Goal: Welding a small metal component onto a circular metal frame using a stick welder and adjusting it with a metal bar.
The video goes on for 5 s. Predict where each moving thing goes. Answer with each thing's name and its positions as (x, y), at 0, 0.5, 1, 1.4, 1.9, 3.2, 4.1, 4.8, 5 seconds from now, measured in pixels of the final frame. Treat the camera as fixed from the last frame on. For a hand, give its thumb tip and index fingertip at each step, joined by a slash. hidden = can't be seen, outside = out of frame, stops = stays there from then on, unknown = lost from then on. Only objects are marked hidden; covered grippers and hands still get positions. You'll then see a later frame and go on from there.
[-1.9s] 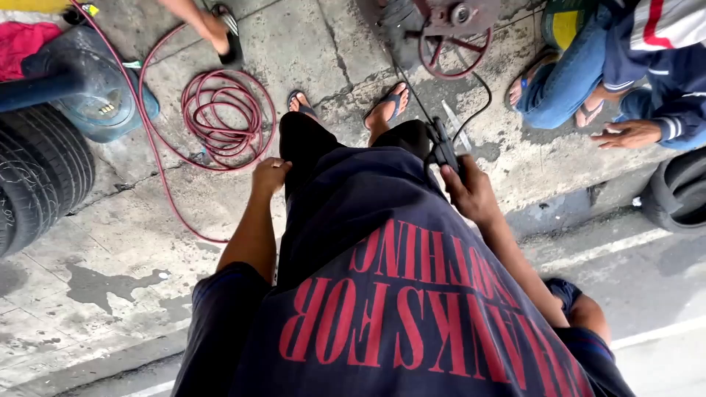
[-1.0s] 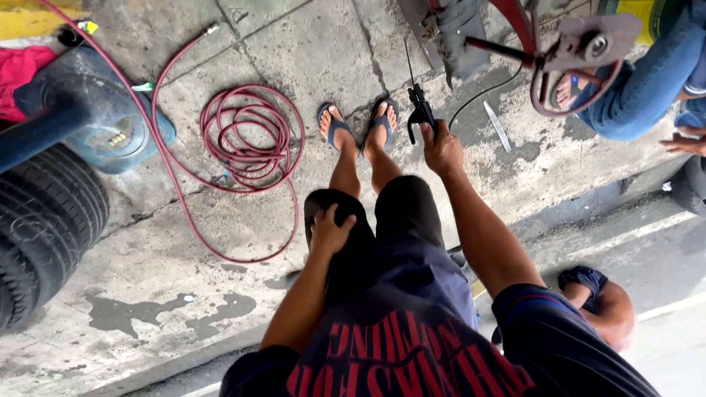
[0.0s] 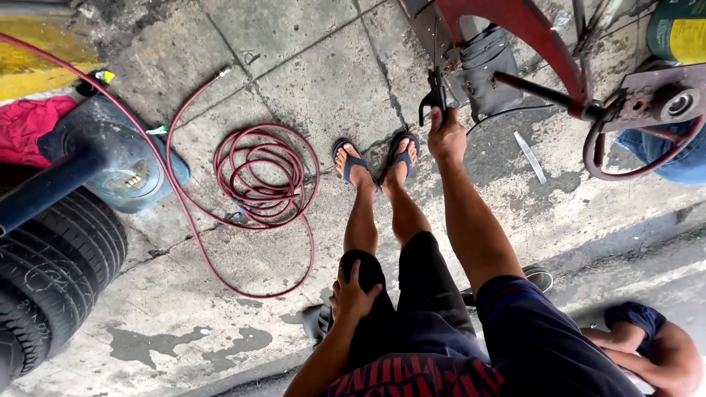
black welding electrode holder with rod: (436, 96) (437, 99) (435, 98) (424, 105) (429, 98) (443, 102) stops
left hand: (380, 283)/(356, 259) (369, 281)/(349, 256) (375, 281)/(354, 257) (369, 276)/(349, 250) (365, 273)/(346, 248) (374, 273)/(354, 248) stops
right hand: (435, 106)/(438, 116) (436, 109)/(438, 120) (430, 106)/(431, 118) (418, 115)/(427, 125) (424, 109)/(430, 118) (440, 115)/(437, 126) (442, 113)/(435, 127) stops

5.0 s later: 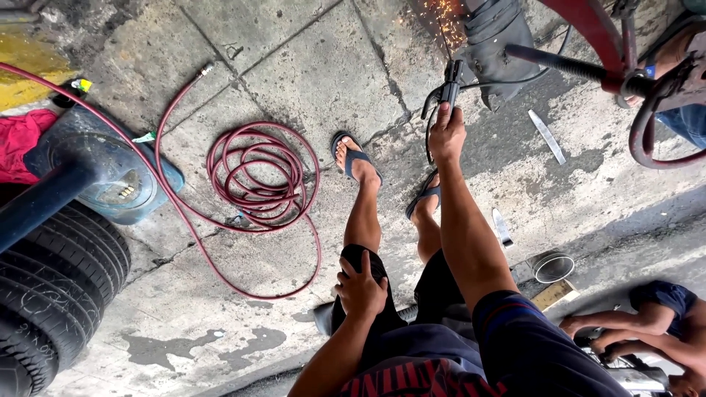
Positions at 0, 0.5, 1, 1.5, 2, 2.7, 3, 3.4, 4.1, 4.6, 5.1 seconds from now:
black welding electrode holder with rod: (450, 88) (448, 90) (447, 92) (464, 196) (458, 139) (445, 152) (440, 158) (429, 168) (540, 330) outside outside
small dark cylindrical metal component: hidden hidden hidden hidden hidden hidden hidden hidden outside (582, 125) (679, 95)
left hand: (385, 278)/(363, 253) (386, 279)/(364, 253) (386, 279)/(365, 253) (352, 283)/(331, 265) (219, 239)/(226, 226) outside outside unknown
right hand: (444, 103)/(439, 118) (441, 105)/(438, 119) (442, 108)/(438, 120) (459, 215)/(474, 206) (450, 167)/(460, 165) outside outside (422, 174)/(438, 167) (537, 356)/(536, 325) outside outside

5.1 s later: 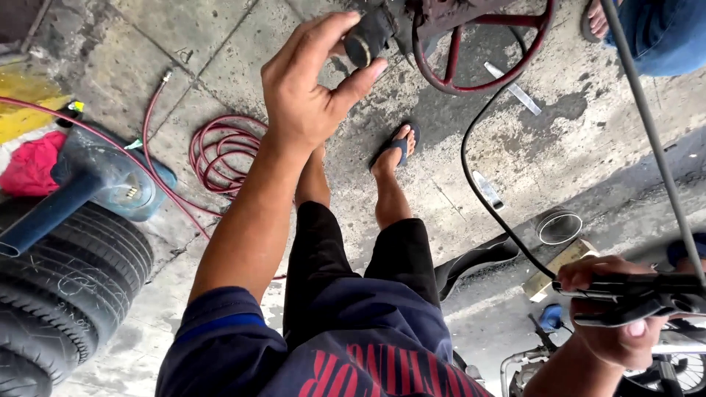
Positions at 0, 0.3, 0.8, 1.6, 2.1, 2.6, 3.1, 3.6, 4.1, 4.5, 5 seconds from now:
black welding electrode holder with rod: (640, 296) (615, 313) (595, 301) (593, 299) (589, 297) (587, 295) (585, 289) (590, 279) (587, 275) stops
small dark cylindrical metal component: (370, 35) (392, 27) (403, 15) (406, 15) (410, 11) stops
left hand: (381, 62)/(353, 20) (404, 48)/outside (416, 37)/outside (415, 36)/outside (417, 33)/outside (420, 37)/outside stops
right hand: (628, 319)/(601, 271) (616, 333)/(580, 289) (589, 327)/(570, 286) (585, 326)/(568, 289) (581, 325)/(566, 289) (582, 320)/(562, 298) (578, 314)/(560, 280) (582, 306)/(567, 270) (582, 303)/(567, 261) (581, 297)/(567, 262) (579, 297)/(566, 265)

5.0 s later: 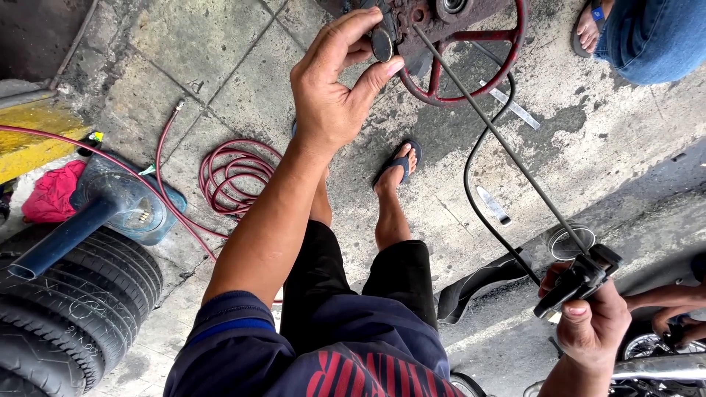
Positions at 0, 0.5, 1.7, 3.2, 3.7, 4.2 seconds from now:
black welding electrode holder with rod: (579, 280) (579, 271) (583, 260) (571, 256) (605, 286) (602, 289)
right hand: (576, 306)/(563, 274) (574, 297)/(562, 266) (580, 287)/(559, 255) (572, 283)/(557, 262) (600, 321)/(583, 277) (600, 319)/(609, 317)

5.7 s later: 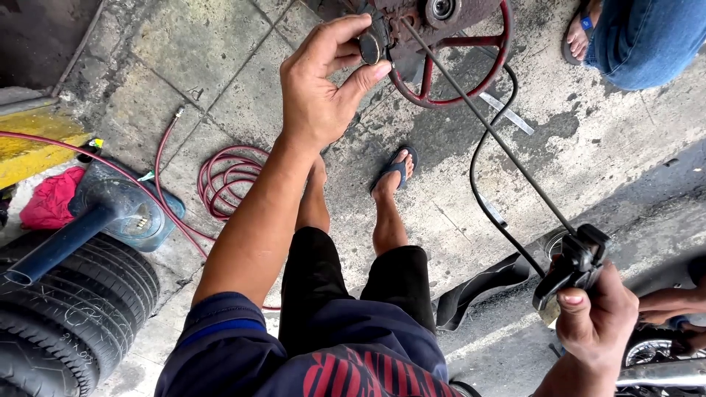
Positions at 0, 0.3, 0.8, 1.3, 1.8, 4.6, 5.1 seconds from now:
black welding electrode holder with rod: (574, 267) (566, 255) (574, 250) (579, 270) (577, 256) (658, 330) (662, 340)
right hand: (573, 293)/(574, 292) (568, 285)/(570, 285) (580, 275)/(542, 256) (577, 295)/(581, 283) (580, 285)/(586, 291) (661, 344)/(637, 305) (664, 358)/(645, 307)

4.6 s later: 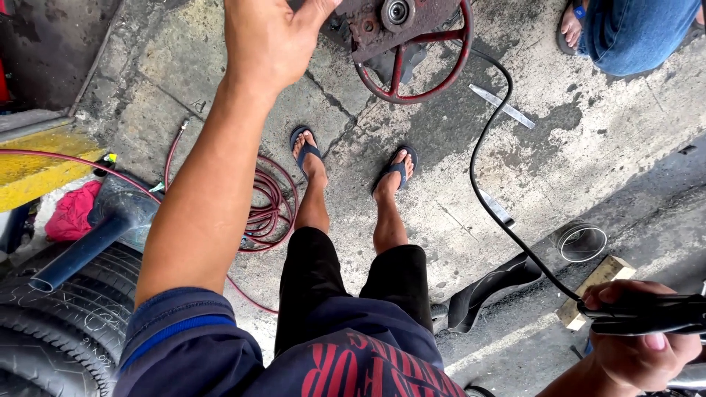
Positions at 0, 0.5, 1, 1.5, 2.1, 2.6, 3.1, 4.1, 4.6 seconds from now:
black welding electrode holder with rod: (649, 315) (649, 324) (541, 277) (533, 265) (537, 261) (529, 270) (585, 293) (567, 270) (564, 268)
small dark cylindrical metal component: hidden hidden hidden (256, 80) (254, 80) (245, 80) (285, 74) (334, 44) (334, 40)
right hand: (651, 329)/(628, 291) (652, 342)/(631, 291) (540, 304)/(545, 300) (533, 292)/(544, 296) (536, 288)/(541, 290) (518, 289)/(535, 262) (580, 319)/(566, 278) (563, 293)/(558, 258) (561, 289)/(556, 255)

